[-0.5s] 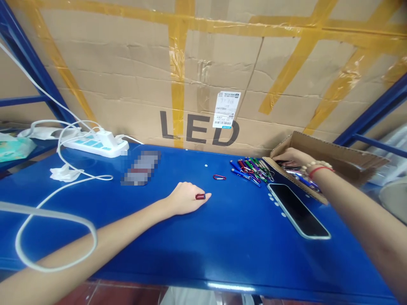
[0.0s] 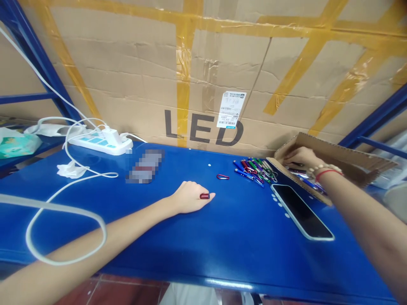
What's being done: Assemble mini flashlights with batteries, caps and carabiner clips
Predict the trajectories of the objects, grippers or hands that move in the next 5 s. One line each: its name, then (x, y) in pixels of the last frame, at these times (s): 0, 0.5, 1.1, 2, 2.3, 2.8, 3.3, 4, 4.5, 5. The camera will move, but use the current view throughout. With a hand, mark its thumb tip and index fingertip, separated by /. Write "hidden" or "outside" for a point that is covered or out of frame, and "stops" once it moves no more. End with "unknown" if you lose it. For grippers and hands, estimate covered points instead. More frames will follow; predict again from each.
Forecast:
red mini flashlight: (205, 196) (204, 194) (204, 194) (207, 204) (210, 209) (210, 209) (215, 198) (221, 209) (222, 212) (224, 218)
silver flashlight end cap: hidden hidden hidden (225, 197) (224, 198) (218, 205) (224, 196) (230, 209) (228, 210) (227, 217)
left hand: (214, 193)/(198, 205) (215, 192)/(198, 202) (215, 192)/(197, 200) (218, 202)/(205, 215) (216, 208)/(205, 217) (217, 209)/(207, 219) (218, 197)/(218, 199) (224, 211)/(225, 215) (224, 214)/(224, 222) (218, 216)/(218, 227)

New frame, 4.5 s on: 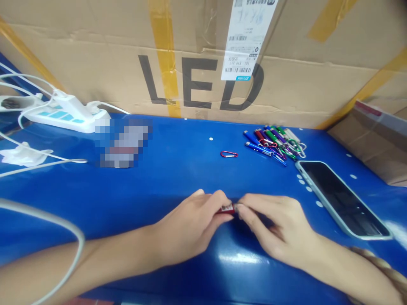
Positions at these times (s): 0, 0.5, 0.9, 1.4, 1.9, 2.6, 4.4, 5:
red mini flashlight: (226, 208) (229, 217) (228, 210) (226, 201) (226, 209) (227, 216) (215, 190) (217, 190)
small cardboard box: (375, 142) (375, 142) (375, 142) (375, 142) (375, 142) (375, 142) (394, 139) (399, 142)
silver flashlight end cap: (236, 208) (234, 216) (234, 210) (234, 202) (235, 210) (234, 216) hidden hidden
left hand: (230, 213)/(228, 221) (220, 214)/(220, 230) (218, 215)/(231, 220) (224, 202)/(235, 205) (226, 211)/(234, 208) (221, 216)/(237, 209) (219, 192)/(226, 187) (221, 193)/(227, 188)
right hand: (242, 209)/(250, 233) (248, 215)/(241, 230) (229, 213)/(246, 239) (245, 207)/(241, 198) (248, 210)/(242, 217) (228, 217)/(242, 241) (326, 138)/(334, 145) (324, 142)/(325, 137)

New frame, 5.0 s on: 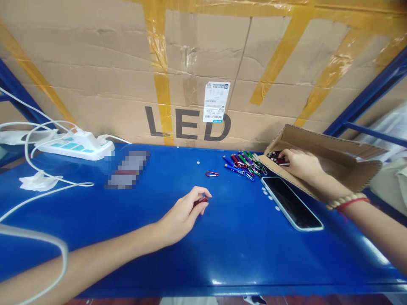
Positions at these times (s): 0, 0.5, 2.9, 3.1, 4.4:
red mini flashlight: (202, 200) (202, 200) (204, 202) (201, 199) (208, 207)
small cardboard box: (321, 163) (319, 161) (308, 168) stops
left hand: (205, 201)/(209, 199) (204, 202)/(209, 199) (206, 204)/(213, 203) (206, 201)/(211, 198) (208, 209)/(214, 210)
right hand: (278, 164)/(279, 160) (273, 159)/(268, 157) unknown

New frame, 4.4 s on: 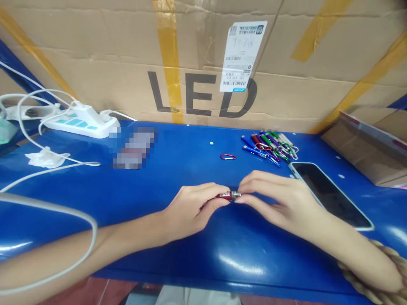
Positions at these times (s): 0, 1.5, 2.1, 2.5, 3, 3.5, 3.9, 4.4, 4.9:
red mini flashlight: (225, 196) (213, 190) (204, 173) (202, 181) (200, 179) (208, 183) (200, 179) (204, 187) (210, 200)
red carabiner clip: (228, 157) (228, 157) (225, 179) (222, 190) (221, 196) (228, 207) (221, 193) (227, 192) (235, 184)
silver flashlight end cap: (236, 195) (226, 184) (207, 167) (204, 168) (200, 166) (208, 169) (202, 166) (209, 179) (220, 193)
left hand: (225, 198)/(232, 200) (223, 191)/(223, 190) (214, 171)/(211, 186) (224, 182)/(208, 187) (221, 179)/(208, 185) (233, 192)/(214, 188) (216, 180)/(204, 185) (217, 185)/(208, 193) (224, 204)/(209, 208)
right hand: (240, 197)/(240, 202) (233, 173)/(226, 156) (228, 177)/(231, 175) (222, 191)/(223, 185) (221, 203)/(221, 196) (229, 196)/(224, 198) (222, 202)/(213, 184) (226, 201)/(218, 190) (237, 191)/(224, 187)

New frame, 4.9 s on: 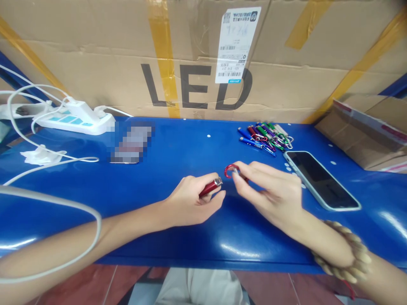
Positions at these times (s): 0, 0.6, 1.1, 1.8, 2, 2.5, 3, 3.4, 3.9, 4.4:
red mini flashlight: (209, 188) (213, 191) (258, 129) hidden hidden hidden hidden hidden hidden hidden
red carabiner clip: (231, 171) (230, 190) hidden hidden hidden hidden hidden hidden hidden hidden
silver flashlight end cap: (218, 181) (223, 188) hidden hidden hidden hidden hidden hidden hidden hidden
bunch of colorful mini flashlights: (267, 136) (267, 136) (267, 136) (264, 134) (259, 133) (194, 140) (191, 148) (195, 146) (190, 147) (189, 145)
blue pen-shaped flashlight: (255, 144) (255, 144) (255, 144) (255, 144) (255, 144) (255, 144) (242, 152) (217, 137) (220, 149) (234, 147)
left hand: (222, 192)/(208, 196) (220, 196)/(216, 193) (210, 176)/(212, 165) (209, 174)/(211, 166) (208, 173)/(211, 166) (204, 160)/(200, 139) (203, 156)/(197, 133) (197, 151)/(191, 130) (195, 146)/(198, 134) (206, 153)/(207, 146)
right hand: (234, 178)/(222, 175) (222, 197)/(209, 165) (263, 129)/(263, 128) (251, 128)/(272, 117) (244, 129)/(258, 123) (187, 134)/(202, 125) (252, 154)/(252, 151) (215, 137)/(218, 133) (222, 140)/(222, 138) (237, 152)/(232, 150)

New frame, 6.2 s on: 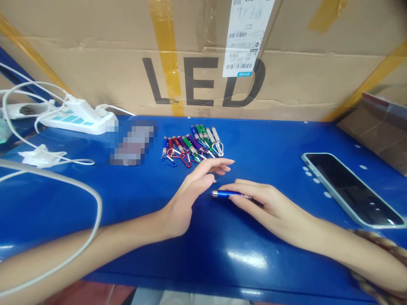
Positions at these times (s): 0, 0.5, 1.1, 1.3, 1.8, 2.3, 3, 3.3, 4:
blue pen-shaped flashlight: (228, 194) (227, 200) (226, 202) (229, 201) (232, 201) (230, 203) (227, 202) stops
left hand: (213, 172)/(232, 164) (218, 176)/(237, 170) (216, 176)/(235, 172) (217, 176)/(235, 172) (218, 176)/(233, 174) (219, 177)/(234, 176) stops
right hand: (230, 199)/(214, 194) (228, 206)/(214, 201) (228, 204)/(207, 197) (229, 204)/(209, 198) (227, 208)/(211, 199) (228, 208)/(210, 199) (226, 208)/(208, 199) (227, 209)/(209, 204) (226, 204)/(209, 199)

